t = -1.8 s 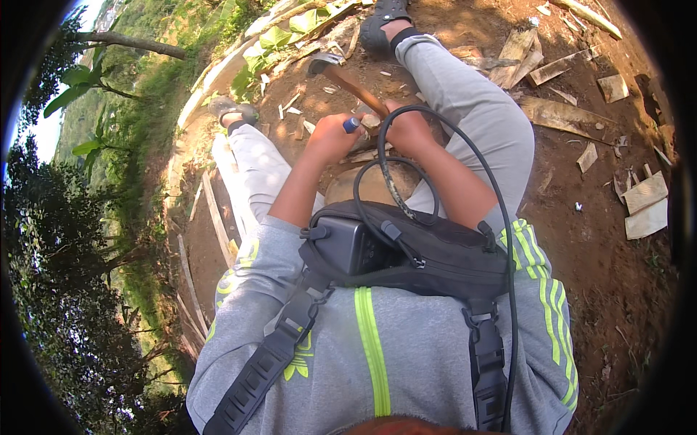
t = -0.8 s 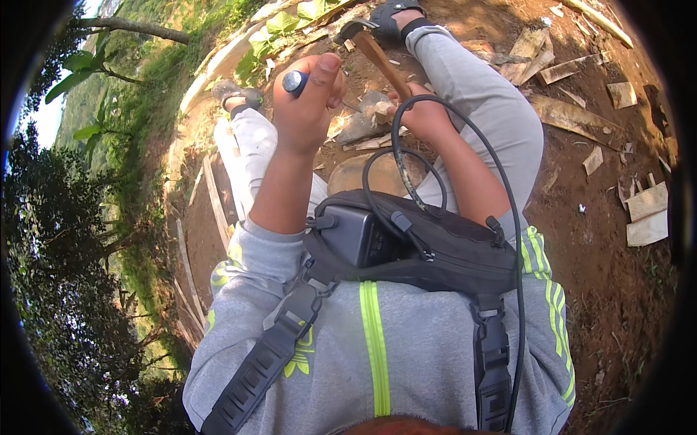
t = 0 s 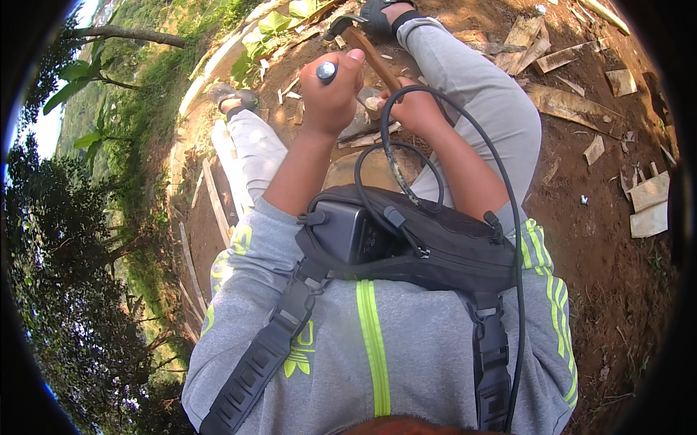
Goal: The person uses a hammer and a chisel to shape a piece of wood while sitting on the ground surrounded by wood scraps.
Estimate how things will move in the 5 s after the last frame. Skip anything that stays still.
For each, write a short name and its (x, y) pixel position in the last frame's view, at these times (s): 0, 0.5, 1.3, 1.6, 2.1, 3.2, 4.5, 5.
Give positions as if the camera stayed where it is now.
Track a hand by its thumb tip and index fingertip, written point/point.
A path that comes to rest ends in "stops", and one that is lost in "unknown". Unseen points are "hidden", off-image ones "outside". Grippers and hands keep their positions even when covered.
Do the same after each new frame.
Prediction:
claw hammer with wooden handle: (372, 55) (372, 54) (373, 55) (375, 54) (375, 55) (385, 58) (428, 53) (432, 55)
blue-handled chisel: (328, 74) (332, 72) (331, 70) (327, 67) (326, 69) (330, 72) (356, 62) (357, 60)
left hand: (354, 53)/(354, 83) (358, 52)/(357, 81) (358, 50)/(357, 78) (351, 47)/(350, 75) (353, 50)/(352, 80) (353, 56)/(353, 82) (377, 51)/(374, 69) (376, 51)/(373, 68)
right hand: (381, 106)/(390, 92) (379, 106)/(387, 94) (380, 107)/(388, 94) (383, 106)/(390, 94) (381, 107)/(390, 96) (388, 101)/(399, 91) (476, 111)/(501, 114) (485, 115)/(503, 113)

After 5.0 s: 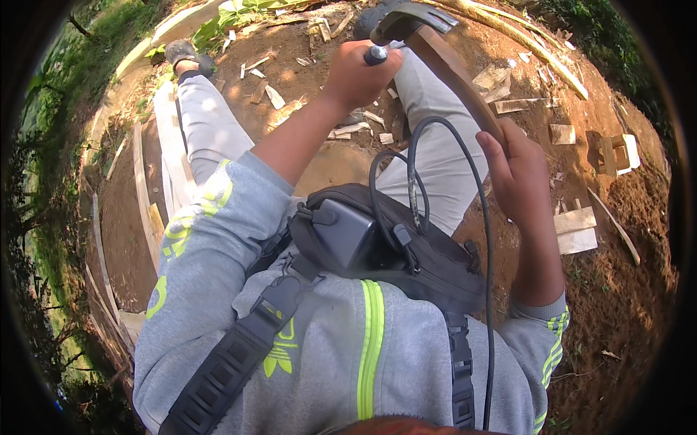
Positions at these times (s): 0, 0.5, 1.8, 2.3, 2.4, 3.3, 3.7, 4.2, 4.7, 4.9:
claw hammer with wooden handle: (455, 78) (452, 77) (435, 82) (452, 78) (454, 78) (478, 67) (443, 74) (433, 85) (432, 82) (429, 90)
right hand: (484, 136)/(491, 137) (478, 134)/(488, 140) (471, 131)/(480, 134) (474, 132)/(479, 138) (474, 134)/(480, 139) (469, 130)/(473, 133) (462, 128)/(469, 132) (452, 132)/(464, 136) (454, 128)/(464, 134) (450, 135)/(461, 138)

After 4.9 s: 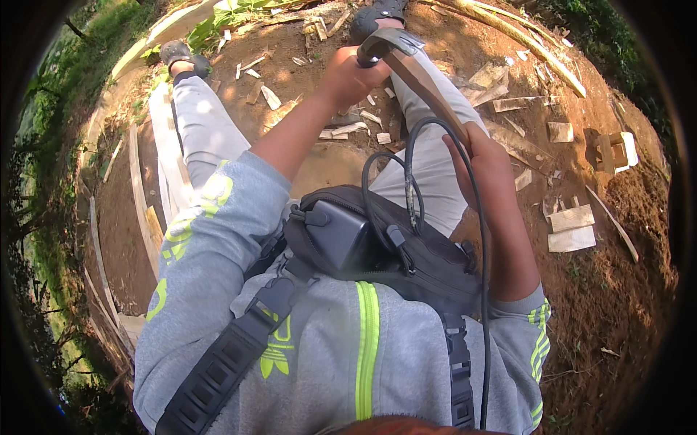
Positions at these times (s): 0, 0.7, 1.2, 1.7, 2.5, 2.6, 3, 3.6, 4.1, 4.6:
claw hammer with wooden handle: (427, 90) (445, 70) (353, 51) (368, 56) (434, 55) (434, 56) (413, 53) (412, 50) (362, 48) (336, 61)
blue-handled chisel: (366, 61) (357, 70) (345, 71) (305, 90) (281, 78) (297, 80) (325, 93) (320, 80) (320, 90) (312, 96)
short pale wooden stick: hidden hidden (352, 100) (351, 99) (375, 78) (375, 81) (363, 90) (369, 83) (346, 88) (340, 96)
left hand: (391, 65)/(377, 74) (379, 72)/(365, 84) (370, 78)/(355, 89) (334, 90)/(321, 99) (312, 78)/(304, 63) (333, 88)/(322, 66) (355, 112)/(342, 89) (357, 90)/(348, 78) (342, 94)/(333, 87) (335, 95)/(326, 94)
right hand: (449, 135)/(460, 138) (448, 126)/(451, 137) (346, 105)/(362, 89) (354, 94)/(370, 88) (404, 74)/(407, 76) (404, 76)/(408, 78) (381, 89)/(392, 83) (377, 90)/(382, 76) (351, 95)/(361, 80) (349, 102)/(358, 94)

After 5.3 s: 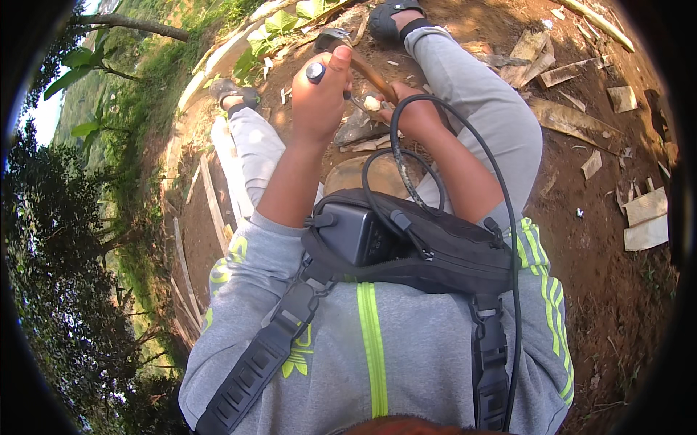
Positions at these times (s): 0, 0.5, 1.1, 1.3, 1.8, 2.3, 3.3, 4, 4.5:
claw hammer with wooden handle: (368, 72) (370, 72) (370, 73) (370, 73) (370, 73) (369, 74) (375, 82) (459, 53) (468, 41)
blue-handled chisel: (319, 76) (321, 76) (326, 73) (325, 73) (326, 73) (326, 73) (338, 71) (356, 59) (364, 56)
left hand: (341, 51)/(342, 82) (341, 48)/(346, 79) (349, 47)/(349, 77) (350, 45)/(350, 76) (349, 45)/(349, 78) (349, 46)/(350, 77) (374, 58)/(361, 87) (391, 49)/(376, 78) (397, 47)/(384, 72)
right hand: (382, 116)/(387, 98) (380, 116)/(386, 99) (380, 115)/(386, 99) (378, 116)/(386, 100) (376, 116)/(386, 100) (376, 115)/(386, 101) (376, 117)/(384, 103) (497, 117)/(512, 125) (493, 121)/(508, 123)

